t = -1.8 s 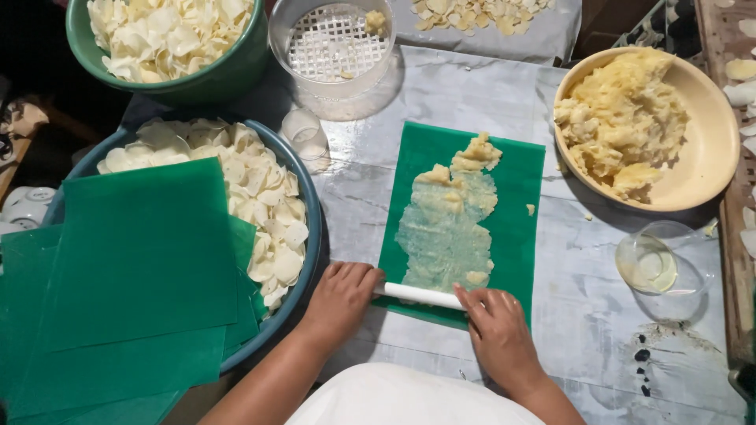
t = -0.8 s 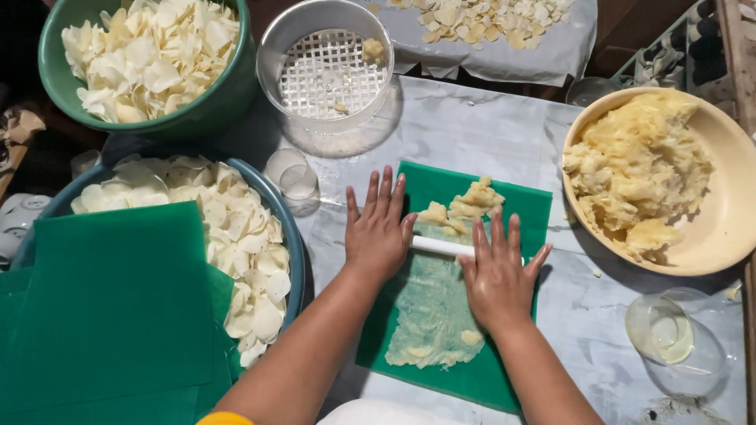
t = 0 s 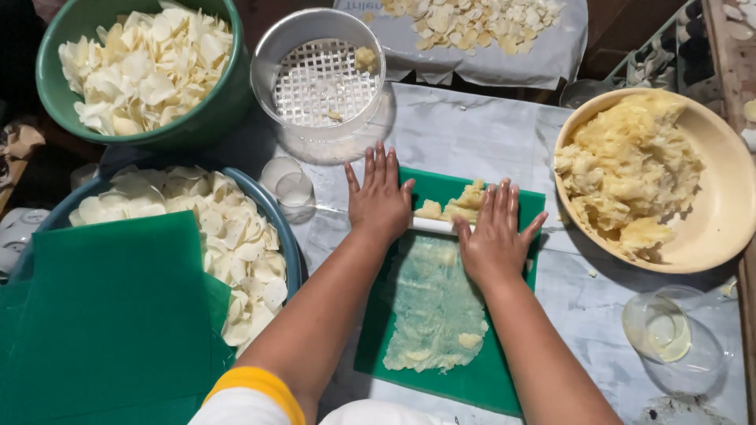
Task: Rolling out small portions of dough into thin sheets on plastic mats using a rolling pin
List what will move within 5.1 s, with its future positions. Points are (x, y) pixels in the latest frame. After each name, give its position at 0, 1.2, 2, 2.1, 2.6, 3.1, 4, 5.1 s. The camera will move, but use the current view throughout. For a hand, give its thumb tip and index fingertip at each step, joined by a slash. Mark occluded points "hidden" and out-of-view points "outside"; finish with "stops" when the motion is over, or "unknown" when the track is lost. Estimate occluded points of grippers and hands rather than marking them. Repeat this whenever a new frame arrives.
white rolling pin: (439, 227) (434, 214) (441, 206) (442, 212) (446, 211) (445, 210) (455, 227) (446, 217)
left hand: (415, 178)/(392, 149) (416, 159)/(399, 134) (418, 162)/(401, 134) (419, 171)/(404, 140) (420, 170)/(405, 143) (414, 180)/(402, 150) (422, 193)/(402, 161) (422, 154)/(398, 127)
right hand: (456, 219)/(491, 188) (468, 229)/(464, 214) (456, 215)/(470, 177) (461, 228)/(475, 193) (483, 232)/(477, 203) (462, 236)/(485, 203) (494, 244)/(485, 221) (467, 200)/(505, 174)

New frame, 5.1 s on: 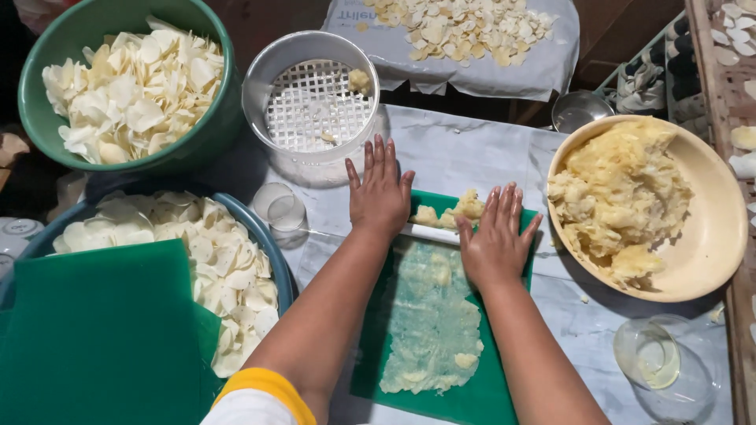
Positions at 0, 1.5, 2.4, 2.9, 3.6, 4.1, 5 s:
left hand: (413, 173)/(391, 145) (414, 195)/(406, 165) (410, 208)/(399, 177) (408, 209)/(393, 180) (406, 196)/(394, 167) (403, 202)/(387, 172) (405, 213)/(393, 181)
right hand: (459, 219)/(497, 192) (470, 242)/(464, 217) (448, 262)/(475, 221) (475, 254)/(467, 229) (473, 247)/(464, 222) (473, 252)/(460, 227) (454, 275)/(453, 243)

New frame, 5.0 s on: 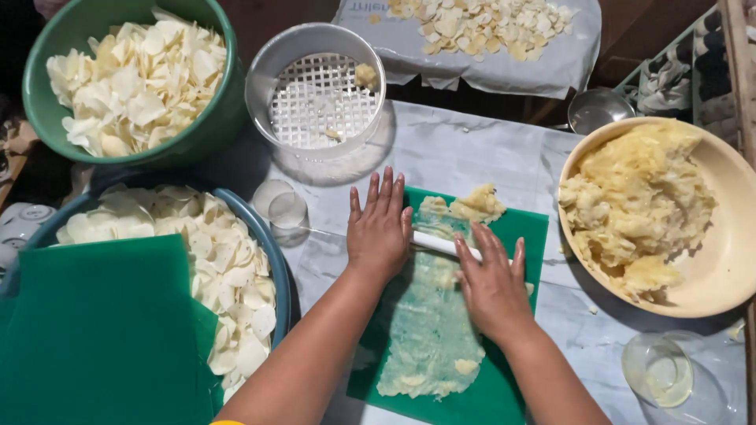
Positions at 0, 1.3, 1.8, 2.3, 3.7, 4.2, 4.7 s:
white rolling pin: (439, 244) (437, 238) (422, 263) (432, 248) (440, 237) (437, 219) (427, 256)
left hand: (412, 209)/(401, 176) (420, 209)/(404, 177) (396, 255)/(389, 221) (407, 216)/(394, 183) (418, 202)/(401, 171) (416, 162)/(397, 137) (400, 243)/(389, 217)
right hand: (461, 272)/(461, 240) (455, 253)/(468, 218) (467, 307)/(460, 267) (454, 253)/(473, 218) (447, 240)/(473, 203) (452, 195)/(482, 162) (478, 281)/(467, 254)

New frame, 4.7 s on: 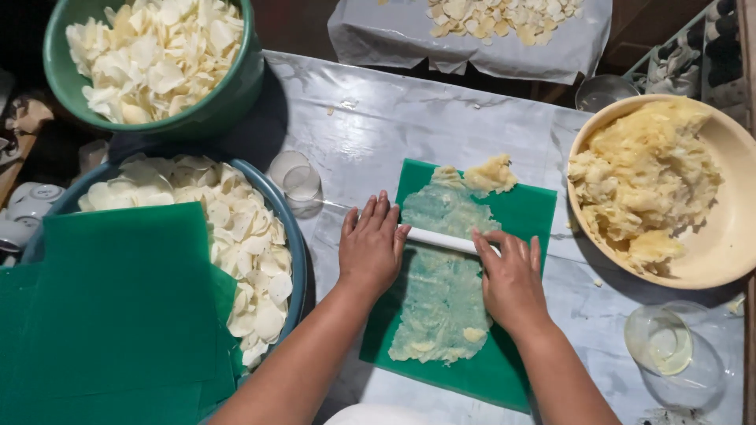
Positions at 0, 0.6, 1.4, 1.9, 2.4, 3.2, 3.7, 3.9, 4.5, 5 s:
white rolling pin: (432, 238) (435, 268) (433, 296) (412, 343) (413, 343) (413, 345) (411, 362) (412, 339) (439, 294) (480, 295)
small lump of yellow dough: (490, 176) (490, 176) (490, 176) (490, 176) (479, 170) (542, 176) (511, 311) (517, 322) stops
left hand: (407, 224)/(395, 201) (411, 250)/(403, 215) (423, 262)/(411, 223) (388, 354)/(395, 327) (385, 351)/(395, 330) (390, 351)/(396, 332) (379, 361)/(393, 350) (378, 347)/(388, 334) (416, 303)/(418, 287) (465, 278)/(458, 242)
right hand: (482, 263)/(471, 237) (467, 273)/(485, 243) (461, 277)/(476, 242) (465, 341)/(457, 329) (496, 163)/(485, 149) (546, 171)/(553, 160) (522, 333)/(513, 308) (525, 333)/(514, 316) (530, 341)/(530, 337) (517, 295)/(536, 266)

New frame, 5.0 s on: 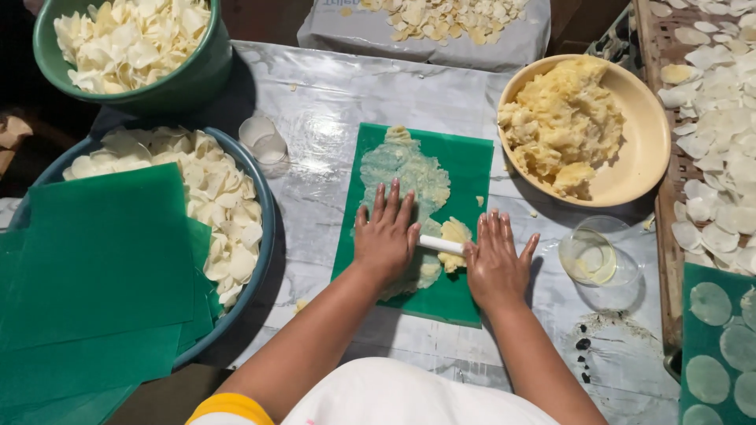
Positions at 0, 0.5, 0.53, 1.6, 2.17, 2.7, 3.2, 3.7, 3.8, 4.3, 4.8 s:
white rolling pin: (435, 243) (442, 244) (442, 245) (445, 253) (444, 246) (440, 251) (438, 252) (439, 252) (445, 257) (453, 269) (453, 277)
left hand: (418, 224)/(411, 193) (428, 219)/(421, 193) (427, 217)/(421, 191) (426, 216)/(412, 184) (426, 211)/(416, 178) (418, 224)/(411, 189) (419, 218)/(408, 185) (431, 217)/(411, 186) (438, 219)/(418, 187) (442, 235)/(429, 198) (437, 247)/(429, 208)
right hand: (468, 242)/(485, 216) (472, 240)/(489, 249) (473, 239)/(489, 248) (488, 241)/(495, 265) (486, 245)/(493, 252) (474, 251)/(489, 226) (469, 244)/(494, 216) (478, 274)/(474, 256) (487, 277)/(479, 257) (473, 281)/(491, 247) (471, 291)/(489, 256)

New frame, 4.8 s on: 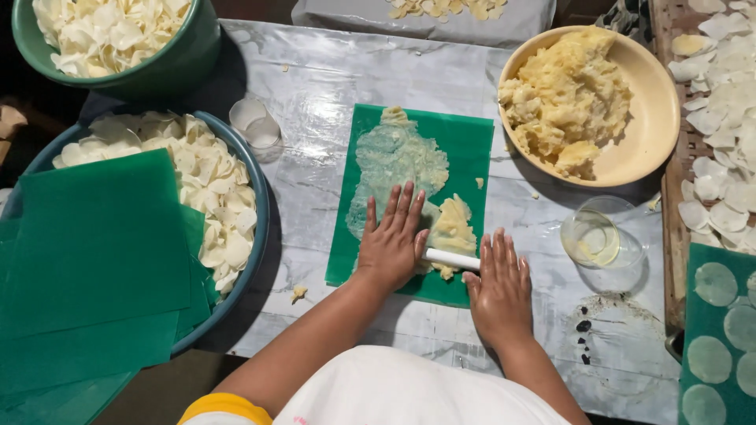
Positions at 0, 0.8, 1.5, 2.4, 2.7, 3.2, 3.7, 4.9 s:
white rolling pin: (446, 257) (447, 236) (448, 263) (440, 254) (437, 271) (440, 231) (435, 240) (426, 220)
left hand: (430, 228)/(422, 188) (428, 204)/(413, 168) (421, 236)/(411, 202) (421, 230)/(417, 193) (405, 277)/(403, 256) (412, 224)/(414, 212) (420, 214)/(416, 177) (418, 194)/(409, 159)
right hand: (465, 271)/(483, 236) (470, 236)/(494, 206) (493, 282)/(476, 252) (463, 255)/(497, 225) (482, 295)/(474, 268) (488, 246)/(479, 215) (452, 240)/(476, 207) (449, 223)/(468, 188)

